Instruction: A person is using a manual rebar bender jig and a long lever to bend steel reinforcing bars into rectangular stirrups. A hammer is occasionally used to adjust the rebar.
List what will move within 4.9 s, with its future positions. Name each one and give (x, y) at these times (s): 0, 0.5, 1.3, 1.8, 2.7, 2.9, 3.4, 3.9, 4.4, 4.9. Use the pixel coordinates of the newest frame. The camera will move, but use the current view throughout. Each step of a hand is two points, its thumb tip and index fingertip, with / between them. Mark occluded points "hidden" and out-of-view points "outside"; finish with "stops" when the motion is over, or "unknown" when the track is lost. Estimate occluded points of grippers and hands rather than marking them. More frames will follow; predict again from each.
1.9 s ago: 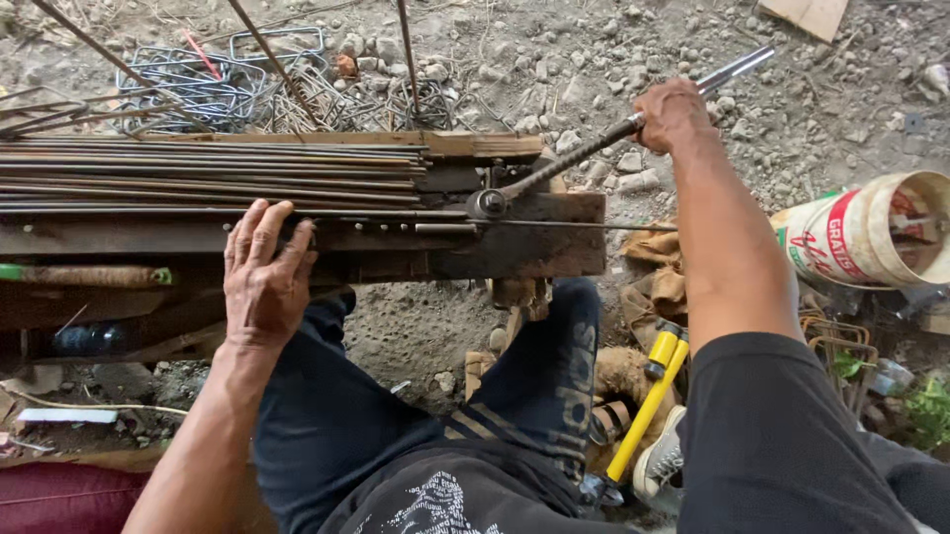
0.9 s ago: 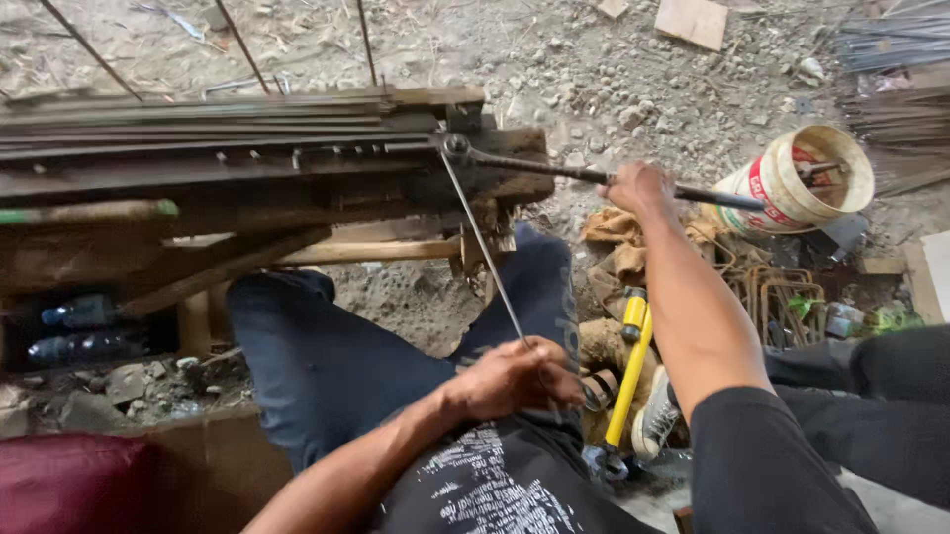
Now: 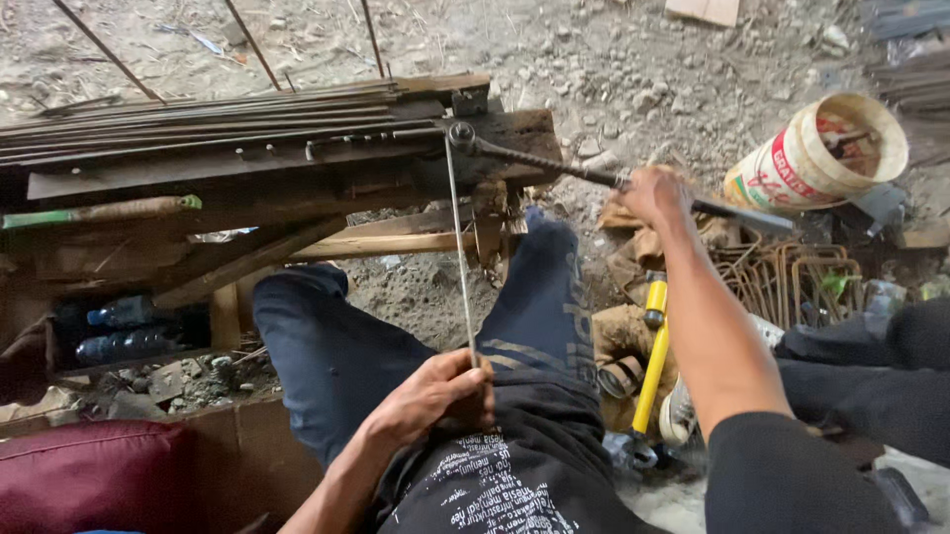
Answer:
long steel bending lever: (623, 182) (625, 176) (623, 146) outside stops
thin steel stirrup rebar: (451, 166) (455, 168) (361, 189) (391, 208) (490, 28) (503, 31) (495, 21) outside (480, 37) (471, 118)
left hand: (483, 372)/(486, 381) (492, 372)/(498, 375) (482, 334)/(469, 328) (475, 330)/(477, 323) (359, 17)/(362, 37) (370, 20)/(376, 43) (349, 19)/(373, 52) outside/(370, 2) (369, 131)/(394, 134) (388, 198)/(384, 166)
right hand: (605, 196)/(634, 206) (605, 183)/(637, 178) (545, 168)/(537, 146) (416, 240)/(395, 233) (566, 42)/(564, 58) (572, 24)/(572, 27) (560, 27)/(573, 46) outside/(576, 5) (576, 55)/(588, 73) (518, 123)/(533, 135)

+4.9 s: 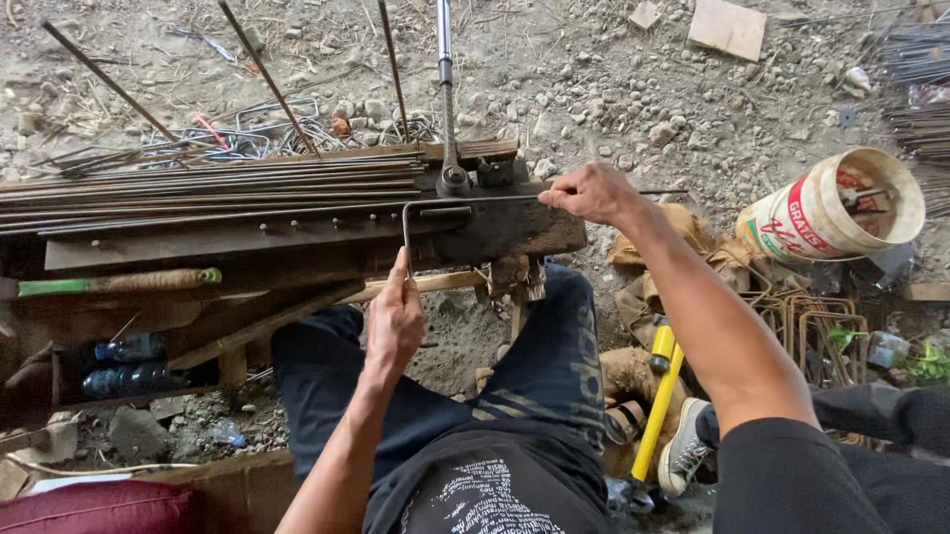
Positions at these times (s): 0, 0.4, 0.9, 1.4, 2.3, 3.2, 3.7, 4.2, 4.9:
long steel bending lever: (445, 71) (445, 71) (445, 71) (438, 49) (588, 129) (640, 244) (640, 293) (646, 256) (652, 246)
thin steel stirrup rebar: (497, 199) (489, 205) (488, 202) (487, 198) (481, 199) (470, 225) (467, 236) (470, 234) (488, 240)
left hand: (410, 285)/(407, 248) (411, 281)/(408, 246) (417, 283)/(412, 246) (415, 291)/(398, 247) (418, 304)/(405, 252) (408, 329)/(399, 264) (408, 330)/(401, 267) (422, 319)/(410, 284) (405, 239)/(425, 247)
right hand: (544, 199)/(557, 210) (535, 201)/(539, 206) (522, 201)/(524, 198) (461, 130)/(431, 128) (597, 142)/(596, 136) (628, 250)/(641, 255) (616, 298)/(635, 296) (621, 262)/(641, 261) (503, 285)/(496, 271)

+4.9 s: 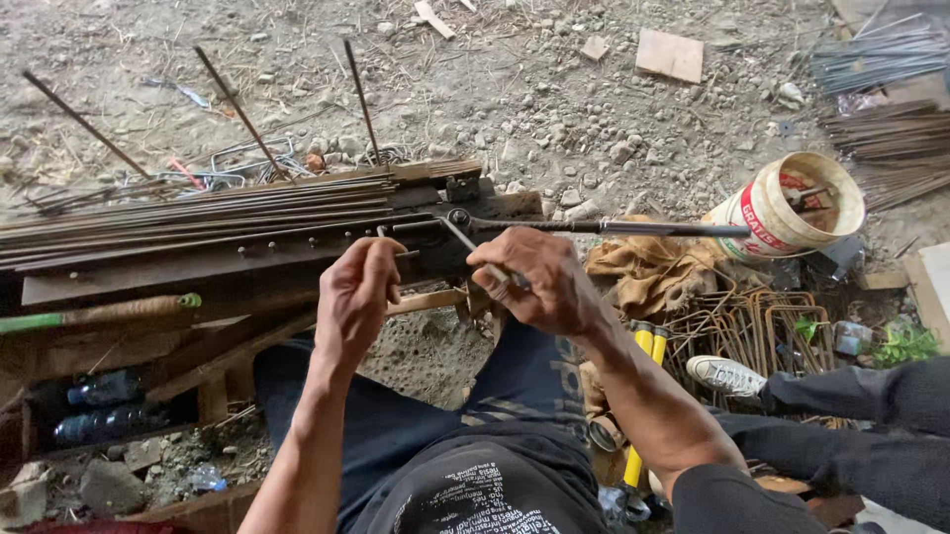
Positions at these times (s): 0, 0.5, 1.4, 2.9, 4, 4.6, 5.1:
long steel bending lever: (603, 227) (603, 227) (603, 227) (490, 103) (596, 184) (618, 273) (613, 262)
thin steel stirrup rebar: (460, 237) (432, 221) (379, 227) (392, 234) (379, 225) stops
left hand: (383, 243)/(403, 251) (347, 227)/(367, 220) (315, 287)/(307, 252) (317, 297)/(306, 255) (444, 286)/(435, 290) stops
right hand: (476, 273)/(469, 264) (487, 220)/(477, 228) (488, 202)/(475, 203) (509, 130)/(506, 134) (598, 196)/(607, 207) (608, 278)/(616, 289) (605, 272)/(619, 280)

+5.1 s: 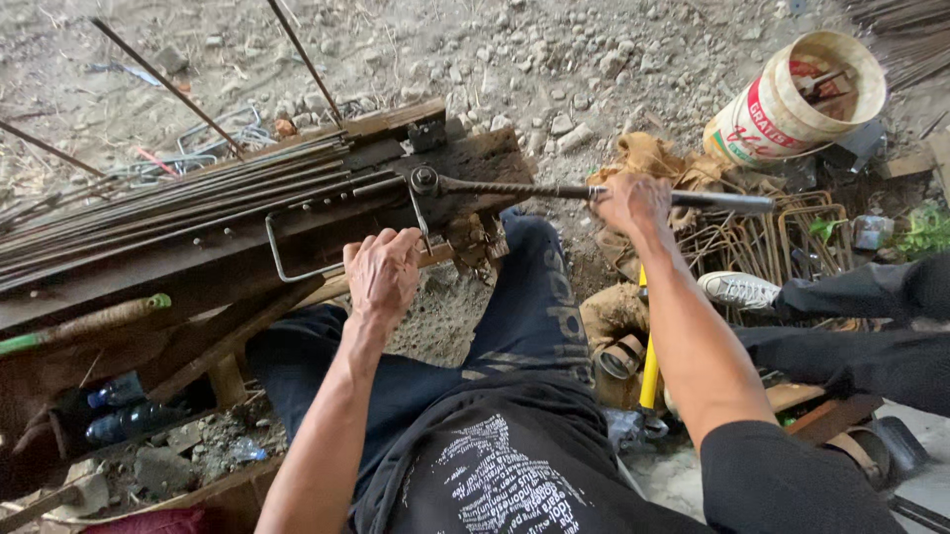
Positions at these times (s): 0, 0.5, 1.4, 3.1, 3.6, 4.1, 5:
long steel bending lever: (597, 193) (596, 186) (598, 174) (522, 73) (511, 67) (524, 74) (592, 198)
thin steel stirrup rebar: (338, 196) (344, 202) (255, 85) (397, 250) (395, 249) (390, 248) (388, 236)
left hand: (419, 249)/(419, 247) (430, 258)/(423, 243) (279, 192)/(301, 196) (461, 311)/(437, 265) (458, 308)/(437, 264) (453, 302)/(429, 252) (450, 295)/(427, 244)
right hand: (596, 204)/(612, 210) (609, 190)/(614, 195) (598, 177)/(610, 184) (544, 57)/(540, 54) (527, 53)/(530, 52) (534, 76)/(529, 72) (581, 218)/(605, 213)

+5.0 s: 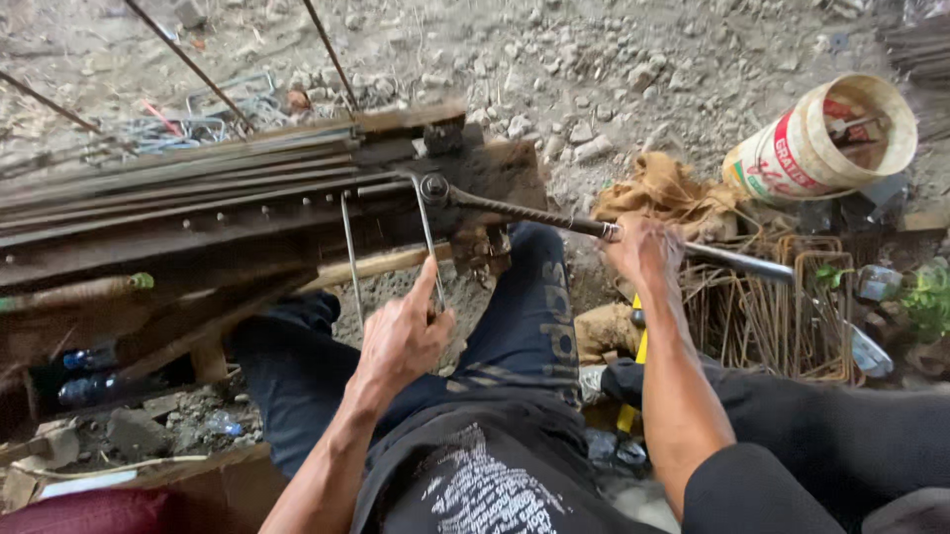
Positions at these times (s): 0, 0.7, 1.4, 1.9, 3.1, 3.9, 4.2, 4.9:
long steel bending lever: (610, 231) (604, 296) (600, 146) (402, 31) stops
thin steel stirrup rebar: (393, 249) (394, 248) (372, 183) (327, 156) (318, 154) (328, 160) (329, 175) (394, 194)
left hand: (451, 320)/(433, 261) (450, 316)/(432, 260) (431, 211)/(417, 226) (247, 121)/(269, 104) (243, 154)/(255, 159) (249, 162)/(258, 173) (253, 167)/(267, 188) (378, 251)/(399, 267)
right hand: (595, 248)/(620, 246) (584, 303)/(611, 315) (604, 161)/(609, 155) (438, 183)/(424, 154) (402, 163)/(403, 153) (401, 151)/(396, 144) (385, 156)/(406, 159) (438, 144)/(433, 127)

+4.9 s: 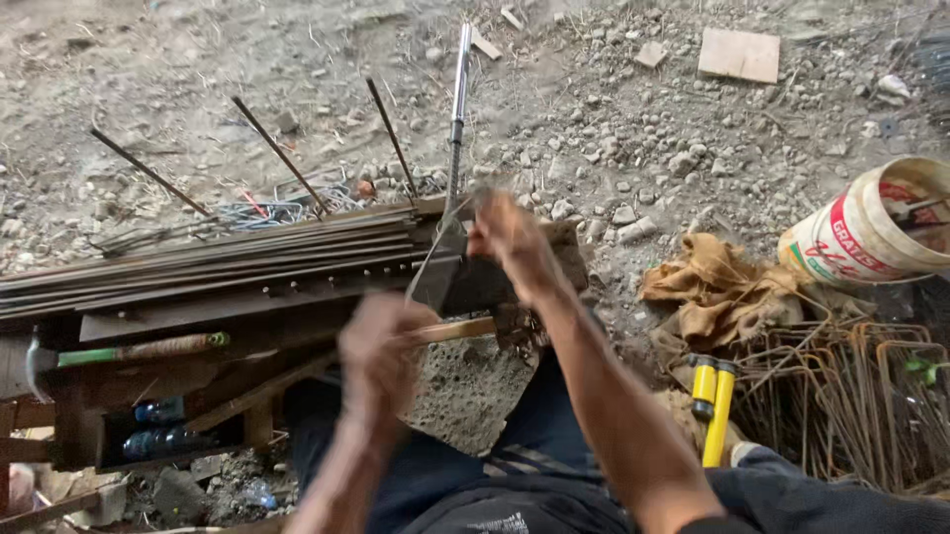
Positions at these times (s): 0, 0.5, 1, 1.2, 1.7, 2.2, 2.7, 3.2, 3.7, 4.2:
thin steel stirrup rebar: (435, 260) (438, 301) (449, 332) (441, 332) (435, 353) (362, 264) (171, 181) (235, 217) (220, 212) (220, 212)
left hand: (418, 310)/(436, 326) (396, 315)/(391, 298) (399, 301)/(419, 309) (388, 293)/(410, 298) (384, 302)/(396, 316) (279, 294)/(286, 272) (337, 405)/(344, 389) (342, 416)/(353, 406) (222, 276)/(218, 264) (250, 257)/(246, 250)
right hand: (477, 218)/(473, 204) (474, 317)/(457, 335) (479, 289)/(463, 296) (476, 313)/(456, 314) (473, 345)/(458, 349) (431, 224)/(422, 243) (236, 171)/(232, 185) (306, 206)/(312, 214) (352, 243)/(357, 237) (369, 250)/(367, 235)

